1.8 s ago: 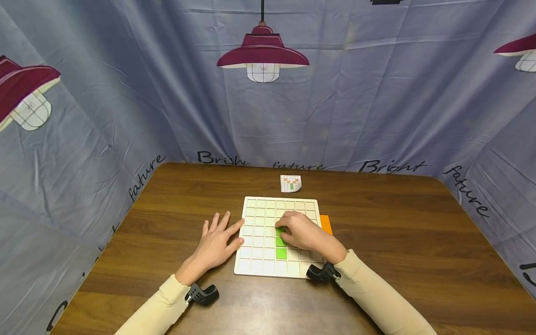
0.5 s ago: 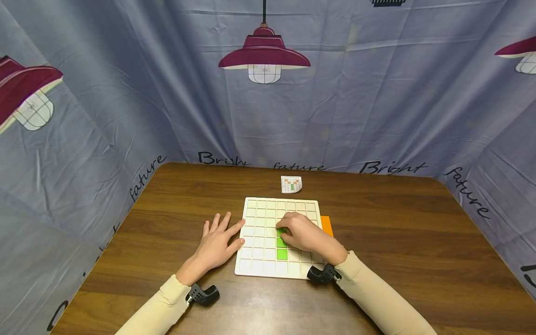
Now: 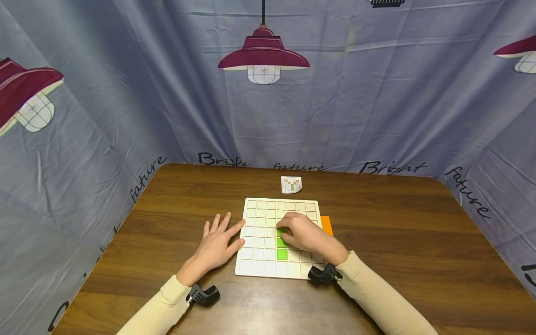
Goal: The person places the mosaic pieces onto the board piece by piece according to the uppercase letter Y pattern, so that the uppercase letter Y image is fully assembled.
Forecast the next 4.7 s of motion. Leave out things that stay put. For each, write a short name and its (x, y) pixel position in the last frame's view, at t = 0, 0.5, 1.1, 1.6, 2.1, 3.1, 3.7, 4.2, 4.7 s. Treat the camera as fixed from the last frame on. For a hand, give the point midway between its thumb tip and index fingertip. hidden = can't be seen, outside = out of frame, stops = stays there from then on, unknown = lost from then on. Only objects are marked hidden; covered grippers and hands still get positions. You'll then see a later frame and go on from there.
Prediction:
right hand: (284, 231) (288, 229) (313, 230) (337, 236) (340, 241) (342, 248) stops

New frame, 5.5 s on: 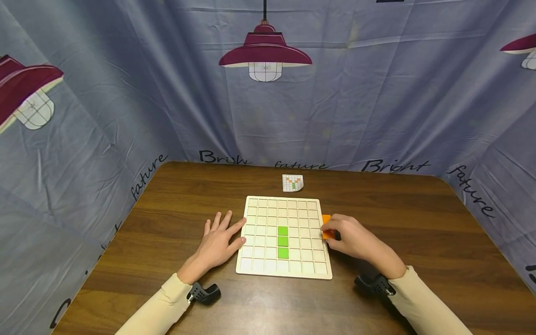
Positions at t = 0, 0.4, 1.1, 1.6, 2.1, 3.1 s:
orange square mosaic tile: (328, 234) (311, 229) (286, 223) (279, 220) (273, 219) (272, 220)
right hand: (330, 237) (314, 231) (289, 224) (281, 221) (274, 220) (273, 220)

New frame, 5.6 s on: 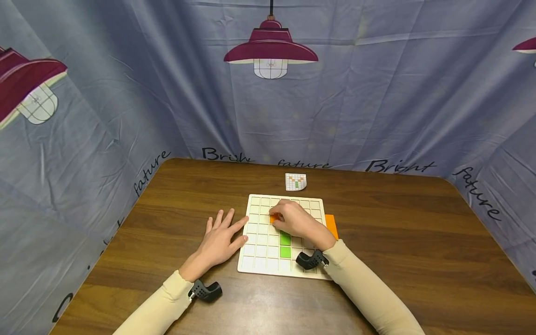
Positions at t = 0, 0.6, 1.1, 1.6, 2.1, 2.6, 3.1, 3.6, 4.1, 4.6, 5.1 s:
right hand: (276, 219) (288, 216) (317, 218) (331, 216) stops

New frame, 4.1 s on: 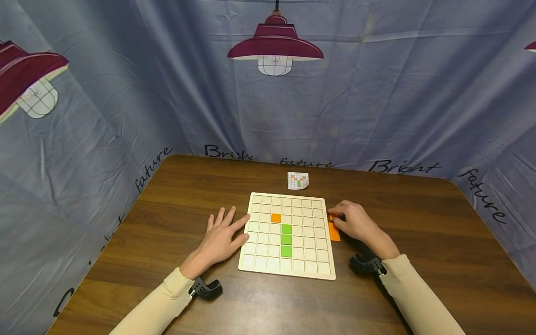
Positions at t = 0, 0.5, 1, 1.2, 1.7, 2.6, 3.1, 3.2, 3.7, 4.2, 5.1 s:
orange square mosaic tile: (333, 217) (333, 216) (333, 216) (333, 216) (334, 215) (327, 212) (305, 207) (300, 207) (282, 205) (270, 205) (266, 207)
right hand: (337, 215) (337, 215) (336, 216) (336, 216) (335, 216) (329, 213) (304, 209) (300, 209) (282, 209) (270, 208) (268, 210)

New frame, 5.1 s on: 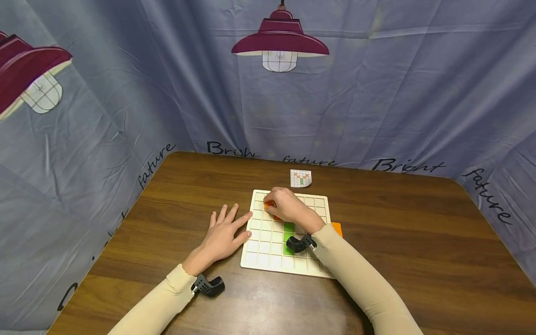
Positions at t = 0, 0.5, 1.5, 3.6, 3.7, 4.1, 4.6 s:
right hand: (270, 208) (270, 207) (273, 204) (340, 211) (340, 212) (341, 213) (340, 219)

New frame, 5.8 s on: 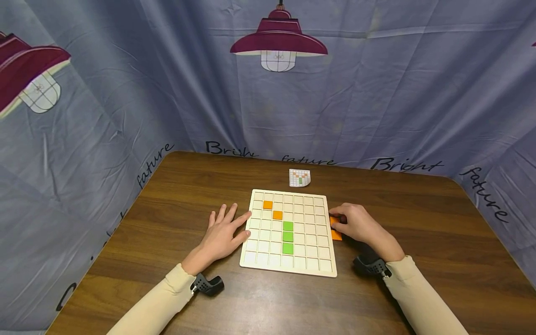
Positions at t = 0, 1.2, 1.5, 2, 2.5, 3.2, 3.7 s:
orange square mosaic tile: (335, 221) (336, 219) (337, 218) (333, 216) (320, 211) (305, 211) (301, 214)
right hand: (337, 219) (338, 218) (338, 217) (334, 216) (321, 212) (307, 212) (302, 215)

